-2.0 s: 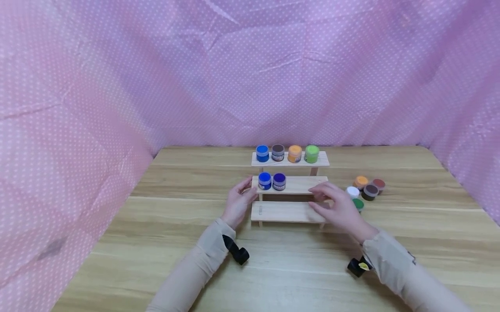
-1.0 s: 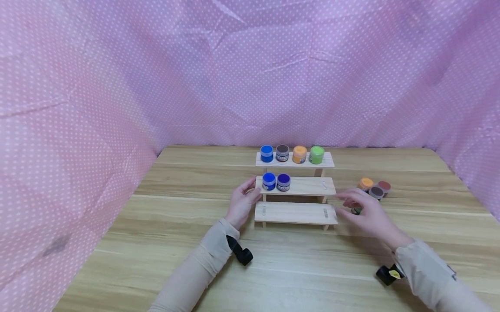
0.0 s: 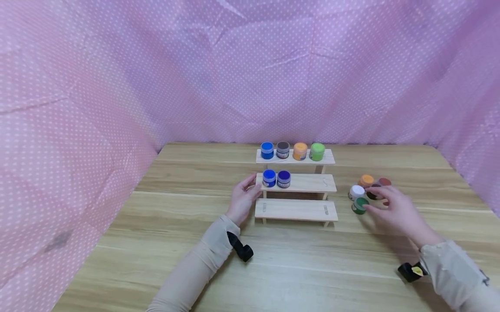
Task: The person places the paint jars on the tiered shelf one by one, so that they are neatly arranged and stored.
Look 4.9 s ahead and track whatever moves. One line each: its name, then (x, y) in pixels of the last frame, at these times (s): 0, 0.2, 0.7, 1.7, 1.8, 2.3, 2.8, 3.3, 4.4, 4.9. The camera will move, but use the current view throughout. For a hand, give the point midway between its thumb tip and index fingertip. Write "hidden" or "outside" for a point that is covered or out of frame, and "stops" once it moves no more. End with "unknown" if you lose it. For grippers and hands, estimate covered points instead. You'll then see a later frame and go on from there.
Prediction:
dark green paint jar: (360, 205) (360, 205) (361, 206) (360, 206) (361, 207) (360, 210) (360, 210) (359, 212) (340, 189) (327, 185)
right hand: (366, 200) (365, 202) (361, 206) (360, 207) (360, 208) (359, 211) (360, 211) (358, 213) (339, 188) (324, 184)

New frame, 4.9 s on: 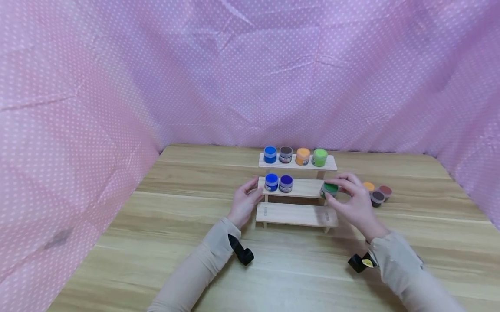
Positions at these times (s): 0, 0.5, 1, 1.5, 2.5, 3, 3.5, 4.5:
dark green paint jar: (329, 190) (315, 186) (307, 184) stops
right hand: (326, 189) (311, 185) (303, 184) (303, 186) (300, 184) (301, 183) (313, 185) (342, 199)

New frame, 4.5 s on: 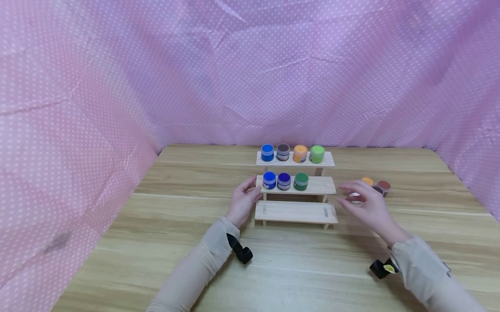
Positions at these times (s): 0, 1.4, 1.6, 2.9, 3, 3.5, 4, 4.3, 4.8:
right hand: (340, 196) (378, 194) (377, 194) (373, 193) (373, 193) (373, 193) (376, 197) stops

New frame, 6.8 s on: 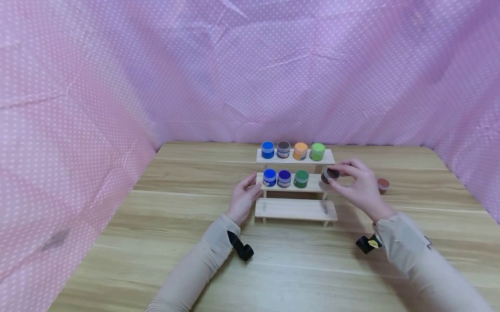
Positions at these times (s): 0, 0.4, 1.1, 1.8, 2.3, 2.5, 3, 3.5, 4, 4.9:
dark brown paint jar: (330, 176) (322, 178) stops
right hand: (331, 176) (322, 178) (318, 180) (318, 178) (326, 178) (330, 180) (341, 187) (351, 191) (367, 186) (383, 183)

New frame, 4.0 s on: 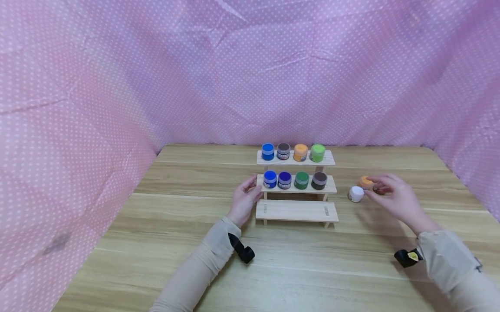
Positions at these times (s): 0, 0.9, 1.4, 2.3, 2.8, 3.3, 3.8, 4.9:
reddish-brown paint jar: (380, 187) (380, 187) (382, 186) (382, 185) (383, 183) (378, 177) (373, 176) (339, 185)
right hand: (368, 187) (383, 183) (383, 185) (380, 184) (380, 183) (378, 174) (371, 175) (337, 187)

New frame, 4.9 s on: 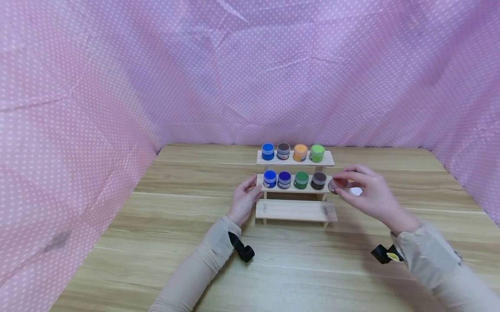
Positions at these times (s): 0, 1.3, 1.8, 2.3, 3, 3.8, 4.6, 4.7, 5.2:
reddish-brown paint jar: (338, 185) (281, 200) (271, 207) stops
right hand: (336, 187) (277, 204) (267, 207) (265, 208) (264, 208) (278, 204) (295, 209) (298, 209) (314, 207)

